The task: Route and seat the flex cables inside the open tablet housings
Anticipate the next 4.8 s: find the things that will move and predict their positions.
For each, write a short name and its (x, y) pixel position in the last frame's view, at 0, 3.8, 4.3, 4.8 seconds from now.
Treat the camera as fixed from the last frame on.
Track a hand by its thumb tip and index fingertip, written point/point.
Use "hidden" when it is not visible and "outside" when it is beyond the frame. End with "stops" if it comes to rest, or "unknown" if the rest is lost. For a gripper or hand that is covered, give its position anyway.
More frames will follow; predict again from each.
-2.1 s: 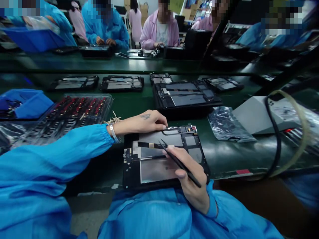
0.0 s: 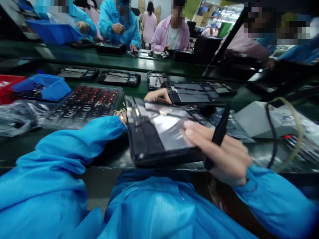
open black tablet housing: (192, 92) hidden hidden (187, 145)
black tweezers: (218, 136) (261, 143) (256, 143) outside
right hand: (197, 147)/(191, 134) (249, 138)/(246, 138) (245, 139)/(243, 138) outside/(308, 161)

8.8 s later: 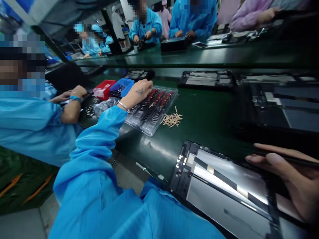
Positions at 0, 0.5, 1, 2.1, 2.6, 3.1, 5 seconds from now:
black tweezers: hidden hidden (254, 160) (272, 148) (259, 149) (248, 150) (301, 181)
thin black flex cable: hidden hidden hidden (240, 149) (234, 149) (225, 143) (245, 163)
tan adhesive backing strip: hidden hidden hidden (250, 129) (245, 135) (174, 112) hidden
left hand: (151, 90)/(153, 92) (149, 104)/(149, 103) (157, 83)/(157, 85) (227, 145)/(244, 145) (224, 142)/(224, 144) (168, 115)/(168, 117) (250, 152)/(234, 151)

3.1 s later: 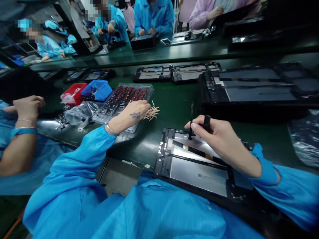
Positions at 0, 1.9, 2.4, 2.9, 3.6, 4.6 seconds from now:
black tweezers: (206, 123) (231, 134) (235, 138) (240, 143) (233, 127) (248, 146)
thin black flex cable: (191, 122) (200, 131) hidden hidden (196, 101) (211, 140)
left hand: (146, 109)/(147, 111) (199, 121)/(193, 125) (127, 164)/(132, 160) (141, 163)/(144, 155) (212, 119)/(201, 127) (186, 132)/(192, 132)
right hand: (191, 124)/(189, 129) (202, 128)/(201, 134) unknown

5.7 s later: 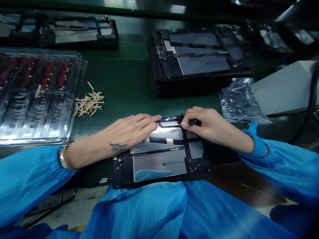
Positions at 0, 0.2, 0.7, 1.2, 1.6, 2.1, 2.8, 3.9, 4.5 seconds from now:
open black tablet housing: (160, 151) (161, 151) (160, 152) (159, 151) (159, 152) (157, 153) (162, 167) hidden (198, 144)
black tweezers: (194, 122) (195, 122) (197, 121) (193, 122) (191, 123) (190, 138) (189, 181) hidden (280, 151)
thin black flex cable: (168, 125) (169, 126) (171, 125) (169, 125) (169, 125) (180, 125) (166, 126) stops
left hand: (148, 133)/(153, 131) (148, 131)/(152, 130) (155, 132)/(163, 127) (149, 132)/(160, 125) (148, 132)/(161, 126) (166, 124)/(176, 122) (168, 117)/(163, 118) (193, 102)/(173, 102) (171, 102)/(150, 129)

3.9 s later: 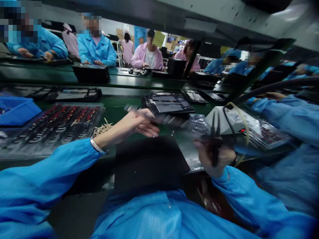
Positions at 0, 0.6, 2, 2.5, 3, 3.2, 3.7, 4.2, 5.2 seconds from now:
open black tablet housing: (167, 120) (167, 136) (167, 138) (166, 140) (149, 153) (153, 156) (149, 162) (147, 161) (146, 164)
black tweezers: (215, 138) (201, 137) (195, 140) (195, 141) (182, 151) (163, 166) (168, 131) (164, 133) (163, 135)
left hand: (158, 116)/(154, 120) (153, 120)/(144, 133) (151, 122)/(144, 133) (151, 124)/(144, 132) (139, 116)/(142, 114) (133, 119)/(135, 122) (141, 140)/(144, 140) stops
right hand: (189, 139)/(190, 132) (189, 129)/(185, 122) (183, 134)/(182, 124) (181, 136)/(181, 128) (166, 167)/(157, 154) (157, 172)/(141, 168) (161, 130)/(155, 127) (158, 137)/(155, 135) (159, 139)/(154, 136)

